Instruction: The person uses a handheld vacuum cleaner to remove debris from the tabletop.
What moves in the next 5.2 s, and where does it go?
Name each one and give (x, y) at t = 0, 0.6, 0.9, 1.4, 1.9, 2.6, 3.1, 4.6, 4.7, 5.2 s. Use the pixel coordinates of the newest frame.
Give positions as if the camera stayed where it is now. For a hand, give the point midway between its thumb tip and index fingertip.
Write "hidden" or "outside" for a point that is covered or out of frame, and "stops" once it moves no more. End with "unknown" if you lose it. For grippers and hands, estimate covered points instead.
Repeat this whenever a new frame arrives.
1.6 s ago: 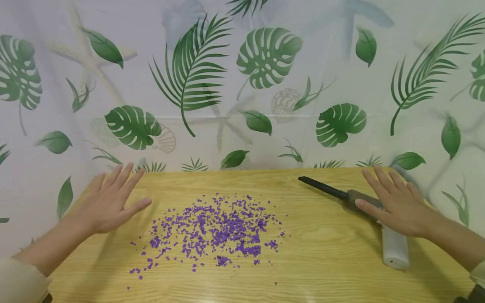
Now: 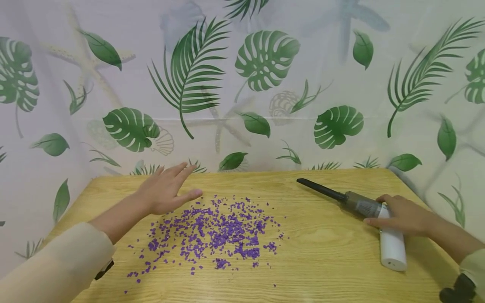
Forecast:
white handheld vacuum cleaner: (370, 208) (369, 208) (361, 205) (336, 200) (308, 201) (283, 205) (279, 210) (268, 194) stops
left hand: (209, 175) (223, 178) (228, 180) (242, 184) (254, 187) (269, 193) (272, 207) (262, 198) stops
right hand: (368, 205) (364, 205) (355, 202) (333, 197) (308, 198) (286, 201) (283, 207) (295, 207) stops

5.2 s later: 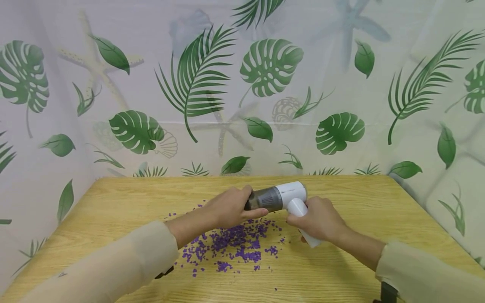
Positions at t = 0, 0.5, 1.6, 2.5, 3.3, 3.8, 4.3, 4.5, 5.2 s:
white handheld vacuum cleaner: (273, 199) (272, 196) (323, 175) (358, 186) (348, 194) (346, 186) (336, 180) (341, 179) (339, 186)
left hand: (265, 203) (265, 199) (268, 181) (305, 211) (299, 223) (294, 208) (285, 199) (290, 201) (291, 215)
right hand: (297, 214) (294, 205) (342, 185) (377, 187) (369, 194) (366, 188) (355, 183) stops

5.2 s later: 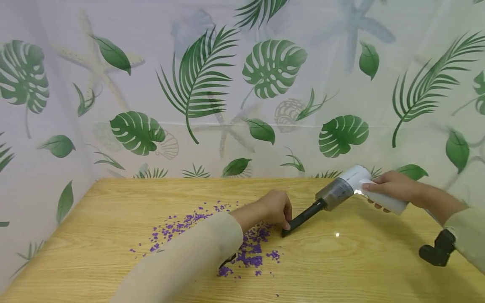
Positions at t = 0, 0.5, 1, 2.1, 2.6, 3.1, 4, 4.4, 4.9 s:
white handheld vacuum cleaner: (342, 189) (336, 198) (323, 209) (324, 202) (328, 195) (328, 187) (320, 178) (317, 177) (310, 177)
left hand: (293, 219) (292, 236) (285, 255) (282, 241) (288, 225) (287, 212) (276, 197) (273, 194) (268, 194)
right hand: (361, 188) (354, 193) (344, 200) (345, 196) (349, 192) (350, 187) (342, 179) (339, 178) (333, 178)

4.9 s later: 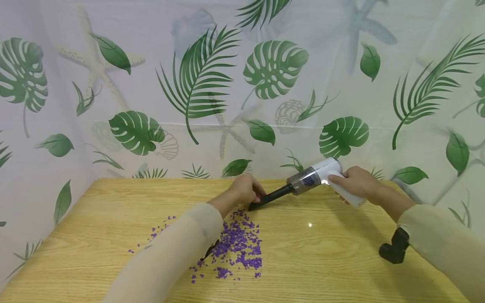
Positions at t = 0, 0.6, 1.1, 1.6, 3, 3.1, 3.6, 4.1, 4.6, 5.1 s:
white handheld vacuum cleaner: (311, 178) (304, 179) (300, 179) (295, 178) (276, 178) (279, 178) (304, 180) (320, 180) (314, 177) (317, 182)
left hand: (268, 195) (263, 194) (259, 194) (254, 194) (238, 192) (240, 192) (262, 194) (271, 187) (271, 190) (273, 203)
right hand: (333, 180) (327, 181) (322, 180) (318, 180) (301, 180) (303, 180) (327, 184) (343, 184) (337, 181) (339, 185)

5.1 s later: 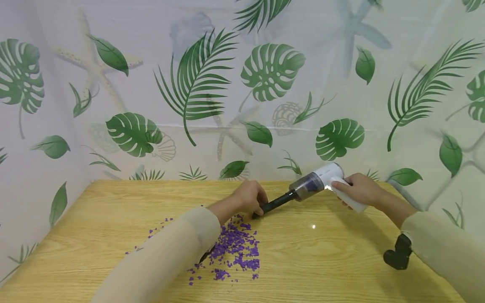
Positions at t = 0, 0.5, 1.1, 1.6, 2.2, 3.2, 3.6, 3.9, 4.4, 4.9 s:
white handheld vacuum cleaner: (314, 183) (313, 187) (316, 188) (316, 192) (314, 195) (311, 202) (310, 206) (307, 206) (300, 209) (296, 206)
left hand: (270, 204) (270, 210) (273, 213) (274, 218) (273, 224) (273, 235) (272, 240) (271, 242) (269, 250) (264, 245)
right hand: (335, 186) (335, 188) (337, 188) (335, 190) (334, 193) (332, 199) (330, 201) (328, 200) (322, 201) (318, 199)

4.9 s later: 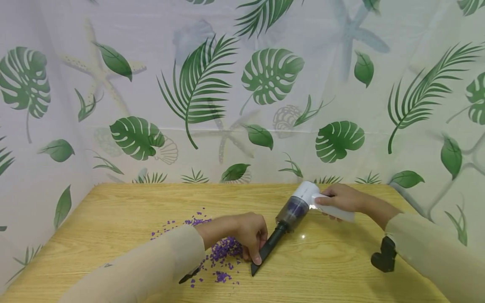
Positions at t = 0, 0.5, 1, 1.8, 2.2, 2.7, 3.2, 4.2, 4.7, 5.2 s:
white handheld vacuum cleaner: (297, 208) (293, 204) (293, 199) (296, 190) (295, 187) (293, 184) (294, 183) (293, 186) (291, 189) (289, 193)
left hand: (265, 247) (261, 241) (260, 233) (259, 218) (256, 211) (253, 206) (254, 204) (253, 211) (252, 215) (251, 222)
right hand: (319, 201) (316, 198) (315, 194) (317, 189) (317, 186) (315, 185) (316, 184) (315, 187) (313, 188) (312, 191)

